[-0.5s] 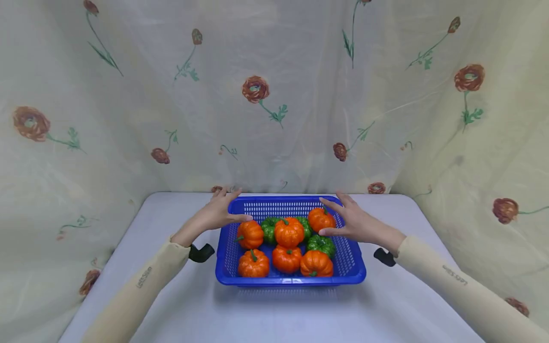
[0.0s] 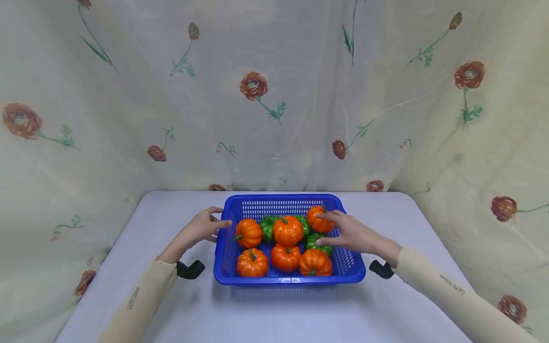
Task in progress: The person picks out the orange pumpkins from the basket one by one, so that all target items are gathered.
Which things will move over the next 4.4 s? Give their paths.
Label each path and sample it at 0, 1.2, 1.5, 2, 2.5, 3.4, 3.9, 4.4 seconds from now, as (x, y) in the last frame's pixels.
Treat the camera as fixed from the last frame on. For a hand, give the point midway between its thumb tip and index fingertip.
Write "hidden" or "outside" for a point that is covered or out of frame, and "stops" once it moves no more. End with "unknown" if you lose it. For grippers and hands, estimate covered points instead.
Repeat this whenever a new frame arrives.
small orange pumpkin: (288, 232) (287, 231) (286, 231) (286, 230) (304, 232) (371, 209) (367, 218) (365, 219)
right hand: (320, 225) (299, 221) (296, 222) (294, 223) (313, 221) (377, 203) (372, 211) (373, 212)

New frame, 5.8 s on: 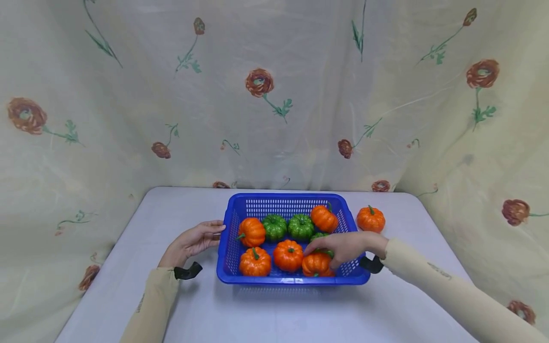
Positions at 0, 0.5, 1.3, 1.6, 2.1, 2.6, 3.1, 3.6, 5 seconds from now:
small orange pumpkin: (317, 265) (318, 264) (318, 261) (320, 261) (323, 261) (322, 260) (333, 237) (375, 220) (385, 234)
right hand: (321, 256) (321, 257) (321, 254) (320, 254) (327, 254) (326, 250) (337, 228) (379, 215) (386, 230)

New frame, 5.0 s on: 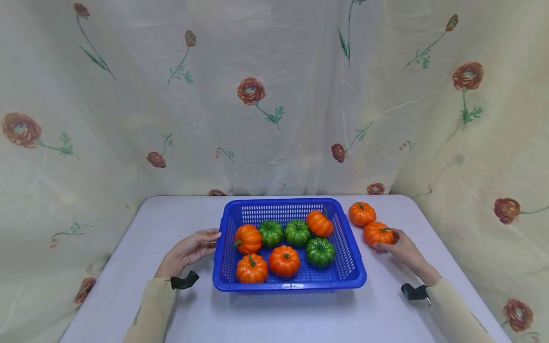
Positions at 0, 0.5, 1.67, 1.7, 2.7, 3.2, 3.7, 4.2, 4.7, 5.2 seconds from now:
right hand: (383, 232) (388, 226) (330, 219) (329, 218) (317, 217) (322, 224) (319, 221) stops

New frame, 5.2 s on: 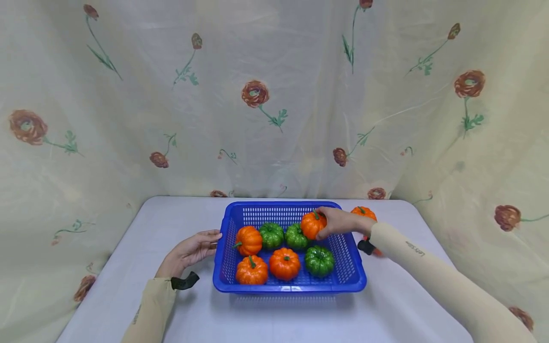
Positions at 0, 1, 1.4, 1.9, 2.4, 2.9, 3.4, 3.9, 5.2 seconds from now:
small orange pumpkin: (314, 226) (313, 226) (325, 217) (369, 204) (397, 215) (395, 227) stops
right hand: (318, 220) (318, 219) (331, 212) (371, 201) (397, 209) (396, 220) (392, 212) (352, 206) (292, 251)

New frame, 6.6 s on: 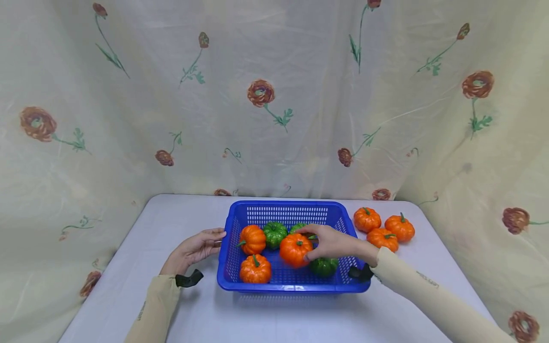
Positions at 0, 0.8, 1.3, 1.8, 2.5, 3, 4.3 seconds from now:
small orange pumpkin: (296, 251) (378, 239) (415, 254) (415, 253) stops
right hand: (304, 241) (383, 230) (416, 246) (418, 245) (402, 227) (349, 219) (268, 255)

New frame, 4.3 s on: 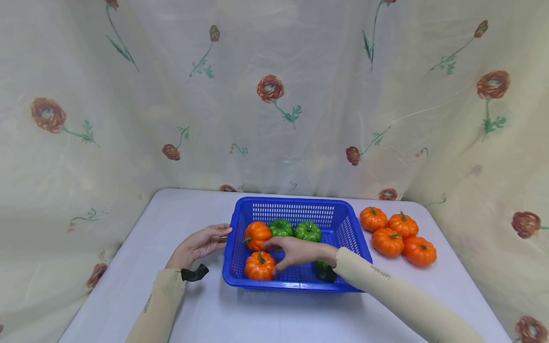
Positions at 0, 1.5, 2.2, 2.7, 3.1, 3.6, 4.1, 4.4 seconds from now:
small orange pumpkin: (260, 266) (256, 266) (263, 264) (289, 251) (322, 243) (384, 242) (400, 268) (399, 270)
right hand: (274, 253) (267, 256) (272, 253) (295, 240) (329, 234) (389, 234) (403, 257) (402, 260)

